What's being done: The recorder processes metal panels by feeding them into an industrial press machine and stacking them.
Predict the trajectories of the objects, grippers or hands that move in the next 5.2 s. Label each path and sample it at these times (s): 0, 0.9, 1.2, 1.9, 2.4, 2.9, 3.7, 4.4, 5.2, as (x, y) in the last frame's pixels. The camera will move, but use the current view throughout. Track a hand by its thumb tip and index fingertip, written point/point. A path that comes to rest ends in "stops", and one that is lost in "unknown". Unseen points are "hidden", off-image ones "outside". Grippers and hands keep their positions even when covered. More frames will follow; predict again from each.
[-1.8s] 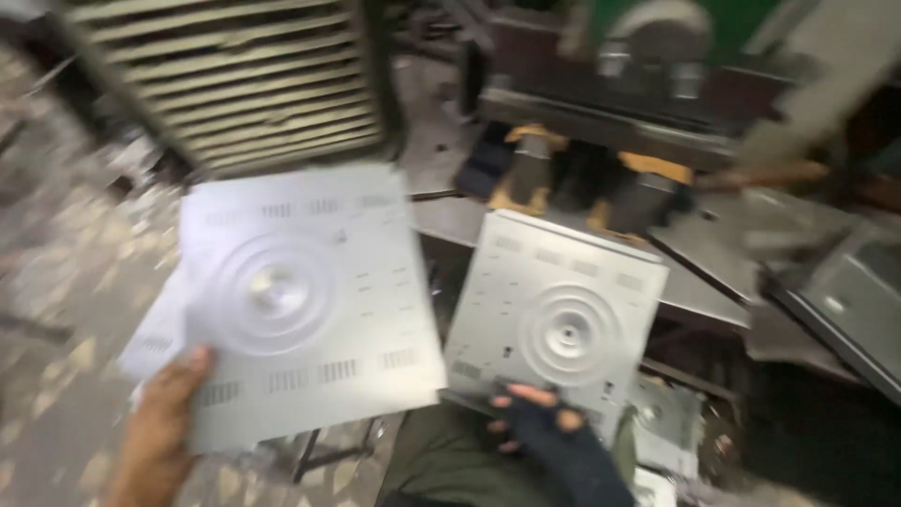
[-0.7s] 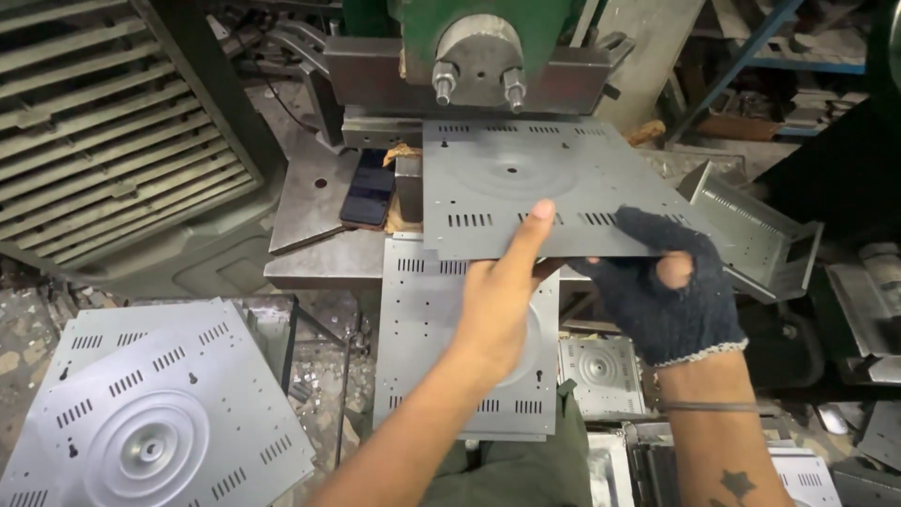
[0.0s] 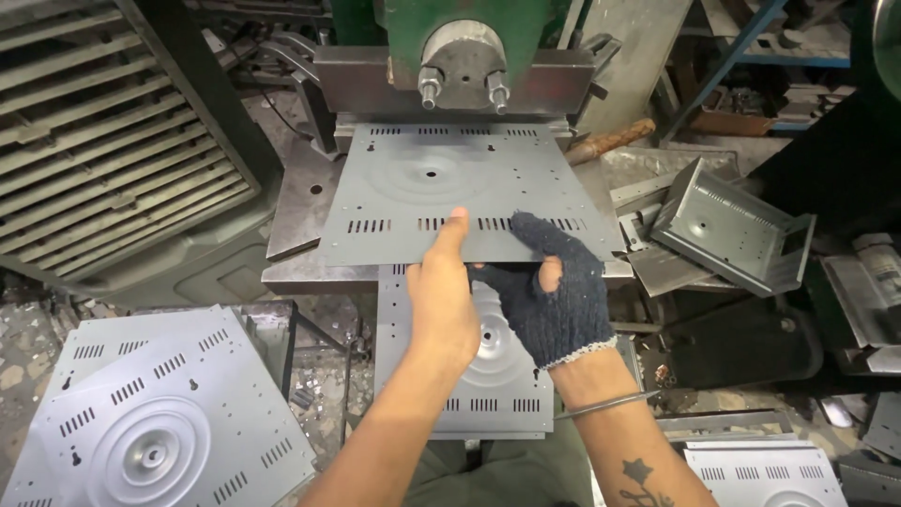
gray slotted metal panel: (462, 186) (488, 269) (520, 188) (473, 218) (458, 322) (461, 356) stops
gray slotted metal panel: (169, 439) (169, 439) (169, 439) (169, 439) (169, 439) (167, 430) (80, 449) outside (514, 199)
left hand: (467, 196)/(447, 232) (389, 278)/(390, 262) (431, 180)/(429, 183) (395, 214)/(387, 205) (365, 354)/(351, 327) (106, 490)/outside outside outside (434, 228)/(448, 209)
right hand: (485, 264)/(525, 233) (554, 385)/(581, 341) (562, 277)/(602, 227) (510, 315)/(513, 284) (518, 419)/(495, 418) (514, 391)/(488, 404) (498, 398)/(484, 405) (471, 414)/(456, 422) (540, 264)/(580, 224)

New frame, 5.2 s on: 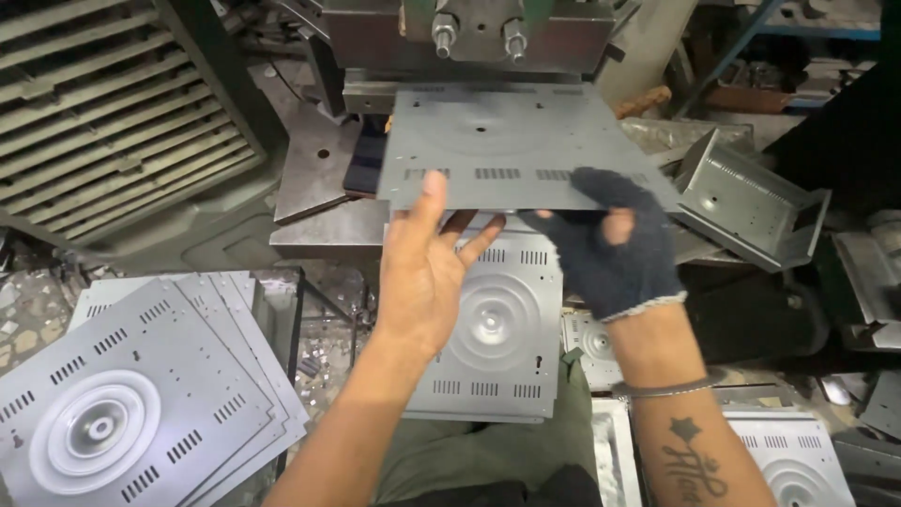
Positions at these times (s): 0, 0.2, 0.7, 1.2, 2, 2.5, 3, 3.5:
gray slotted metal panel: (514, 144) (469, 152) (464, 157) (487, 197) (516, 155) (468, 180) (467, 307) (468, 323)
left hand: (432, 174)/(447, 161) (466, 173)/(459, 196) (446, 191)/(458, 187) (484, 276)/(511, 267) (413, 150)/(416, 139) (372, 192)/(367, 180) (262, 333)/(222, 311) unknown
right hand: (540, 222)/(580, 181) (479, 229)/(528, 190) (487, 229)/(523, 206) (555, 304)/(565, 277) (507, 234)/(548, 184) (464, 278)/(491, 241) (501, 372)/(477, 392) (503, 368)/(479, 375)

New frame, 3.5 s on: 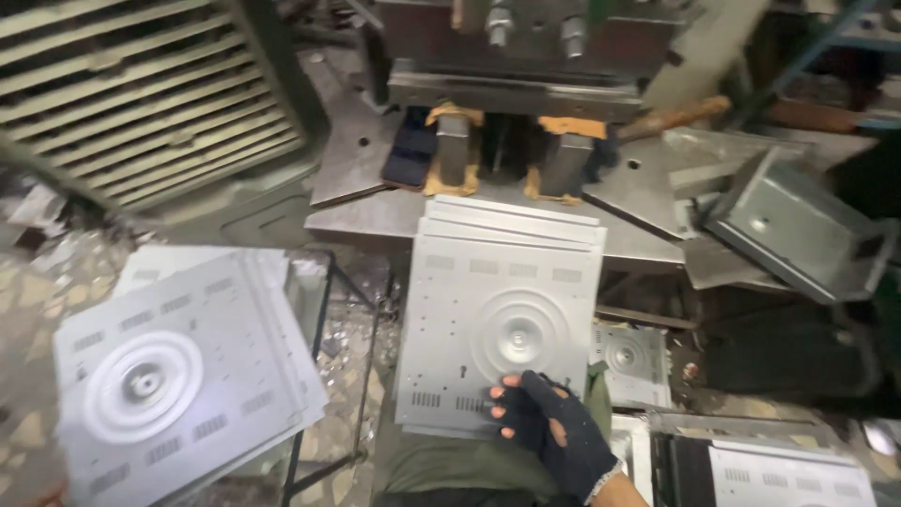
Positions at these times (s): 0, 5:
right hand: (532, 378)/(506, 382) (519, 402)/(517, 400)

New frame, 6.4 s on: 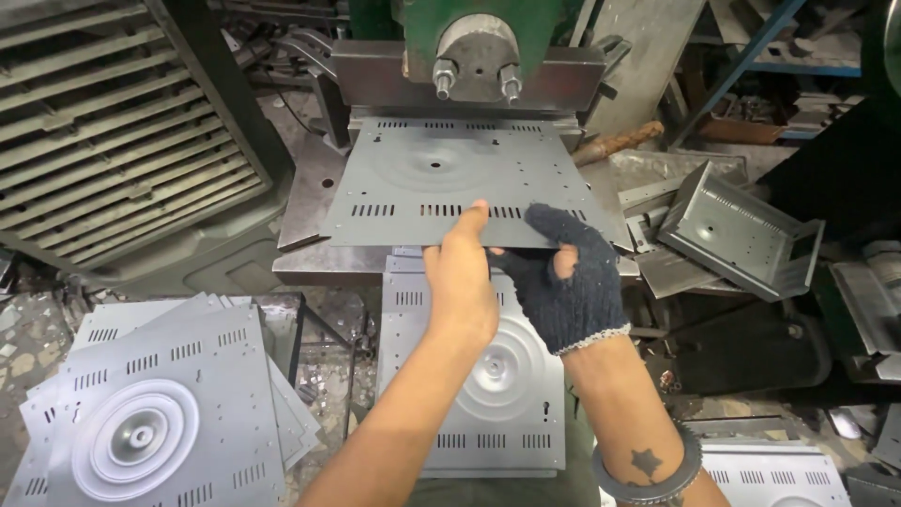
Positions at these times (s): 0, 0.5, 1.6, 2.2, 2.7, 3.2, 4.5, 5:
gray slotted metal panel: (467, 177) (464, 183) (512, 272) (494, 178) (480, 182) (476, 207) (474, 368) (474, 368)
gray slotted metal panel: (165, 430) (165, 430) (165, 430) (165, 430) (165, 430) (165, 430) (175, 421) (145, 391)
left hand: (480, 194)/(462, 213) (478, 199)/(449, 226) (366, 257)/(402, 239) (412, 153)/(390, 164) (392, 159)/(371, 170) (387, 190)/(388, 201) outside (36, 490)/(42, 469)
right hand: (504, 250)/(538, 225) (511, 254)/(529, 231) (652, 358)/(632, 331) (535, 257)/(575, 224) (514, 260)/(558, 229) (541, 290)/(530, 286) (505, 413)/(480, 427) (483, 429)/(462, 439)

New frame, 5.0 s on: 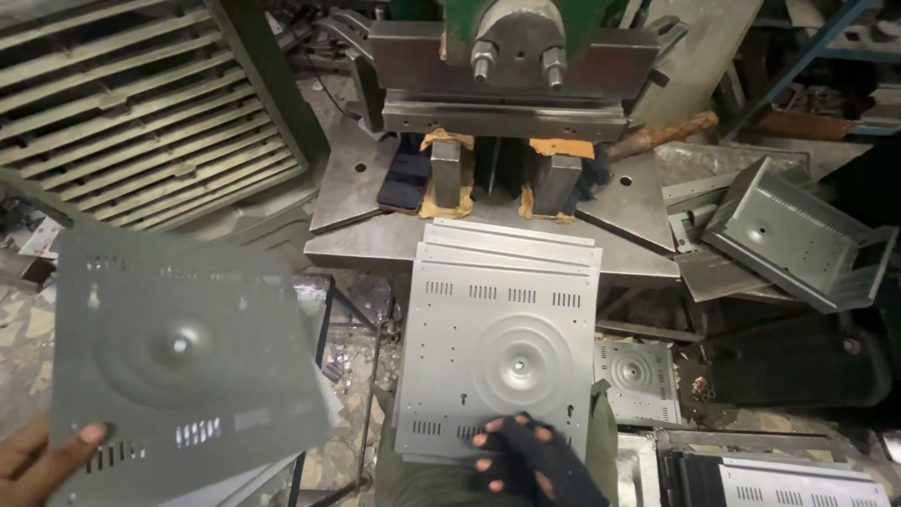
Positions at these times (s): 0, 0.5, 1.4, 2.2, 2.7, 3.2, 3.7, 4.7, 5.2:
gray slotted metal panel: (190, 359) (593, 198) (554, 178) (636, 265) (599, 185) (561, 170) (559, 175) (513, 324) (517, 384)
gray slotted metal panel: hidden (205, 396) (205, 396) (205, 396) (205, 396) (205, 396) (205, 396) (205, 396) (305, 325)
left hand: (93, 441)/(99, 423) (489, 218)/(486, 199) (528, 183)/(520, 236) (489, 311)/(494, 270) (478, 174)/(477, 172) (432, 150)/(438, 156) (440, 153)/(443, 162) (269, 371)/(215, 352) unknown
right hand: (510, 422)/(488, 429) (615, 293)/(658, 253) (535, 250)/(573, 226) (635, 358)/(638, 319) (615, 295)/(662, 248) (567, 263)/(605, 228) (562, 267)/(605, 231) (568, 439)/(539, 455) (527, 416)/(502, 429)

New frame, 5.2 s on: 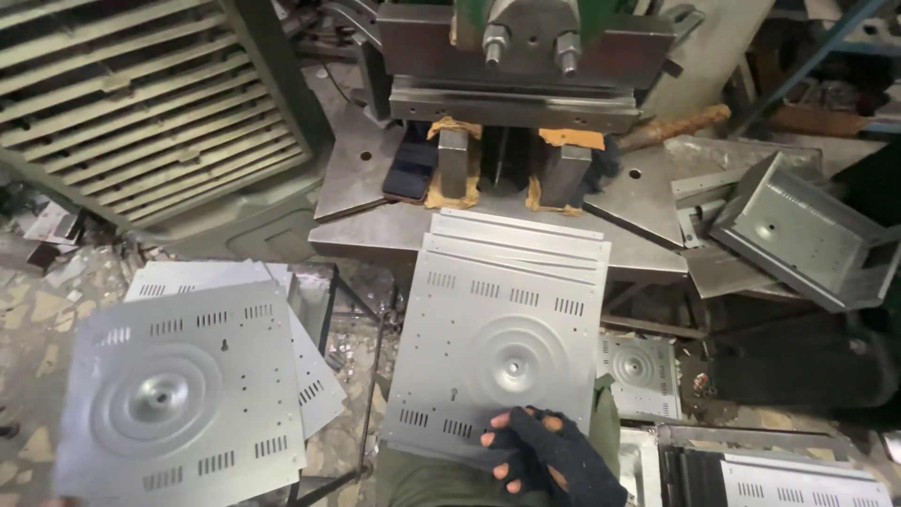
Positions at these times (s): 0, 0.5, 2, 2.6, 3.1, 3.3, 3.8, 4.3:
gray slotted metal panel: (290, 335) (424, 238) (519, 202) (572, 221) (613, 177) (547, 180) (527, 181) (530, 184)
right hand: (522, 414)/(497, 427) (526, 412)/(496, 383) (500, 343)/(495, 312) (603, 344)/(632, 303) (621, 248)/(677, 218) (546, 259)/(597, 217) (532, 253)/(580, 223) (533, 256)/(585, 225)

